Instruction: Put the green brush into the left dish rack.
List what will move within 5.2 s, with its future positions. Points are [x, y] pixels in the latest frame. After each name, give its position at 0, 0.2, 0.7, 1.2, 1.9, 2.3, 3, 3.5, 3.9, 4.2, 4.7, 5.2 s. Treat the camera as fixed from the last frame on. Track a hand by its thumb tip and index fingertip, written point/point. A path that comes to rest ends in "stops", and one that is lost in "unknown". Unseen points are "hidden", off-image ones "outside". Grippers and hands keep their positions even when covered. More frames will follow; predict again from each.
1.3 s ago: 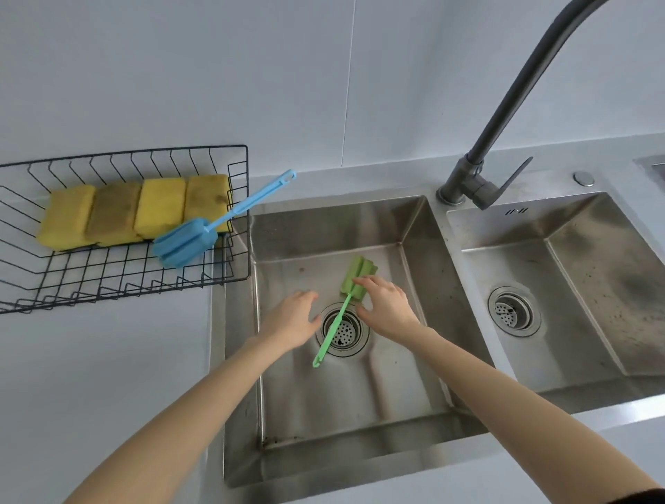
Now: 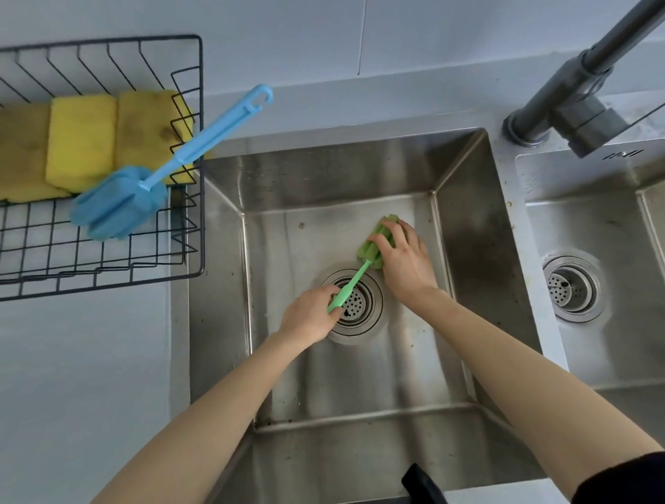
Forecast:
green sponge brush: [363, 270] [368, 271] [367, 272] [326, 275] [239, 372] [68, 293] [51, 208] [136, 194] [158, 204] [172, 210] [174, 216] [177, 219]
left hand: [340, 304]/[341, 291] [339, 300]/[342, 287] [320, 293]/[325, 279] [264, 291]/[275, 260] [126, 359]/[130, 270] [126, 410]/[119, 282] [24, 278]/outside [75, 246]/[73, 185] [89, 241]/[99, 201] [109, 242]/[116, 213] [113, 246]/[110, 215] [121, 248]/[121, 217]
right hand: [383, 258]/[373, 234] [393, 261]/[387, 235] [397, 271]/[400, 238] [356, 277]/[357, 218] [205, 328]/[218, 301] outside [102, 72]/[120, 71] [210, 117]/[219, 114] [229, 144]/[236, 147] [236, 160]/[245, 161] [238, 175]/[240, 180] [239, 185]/[243, 188]

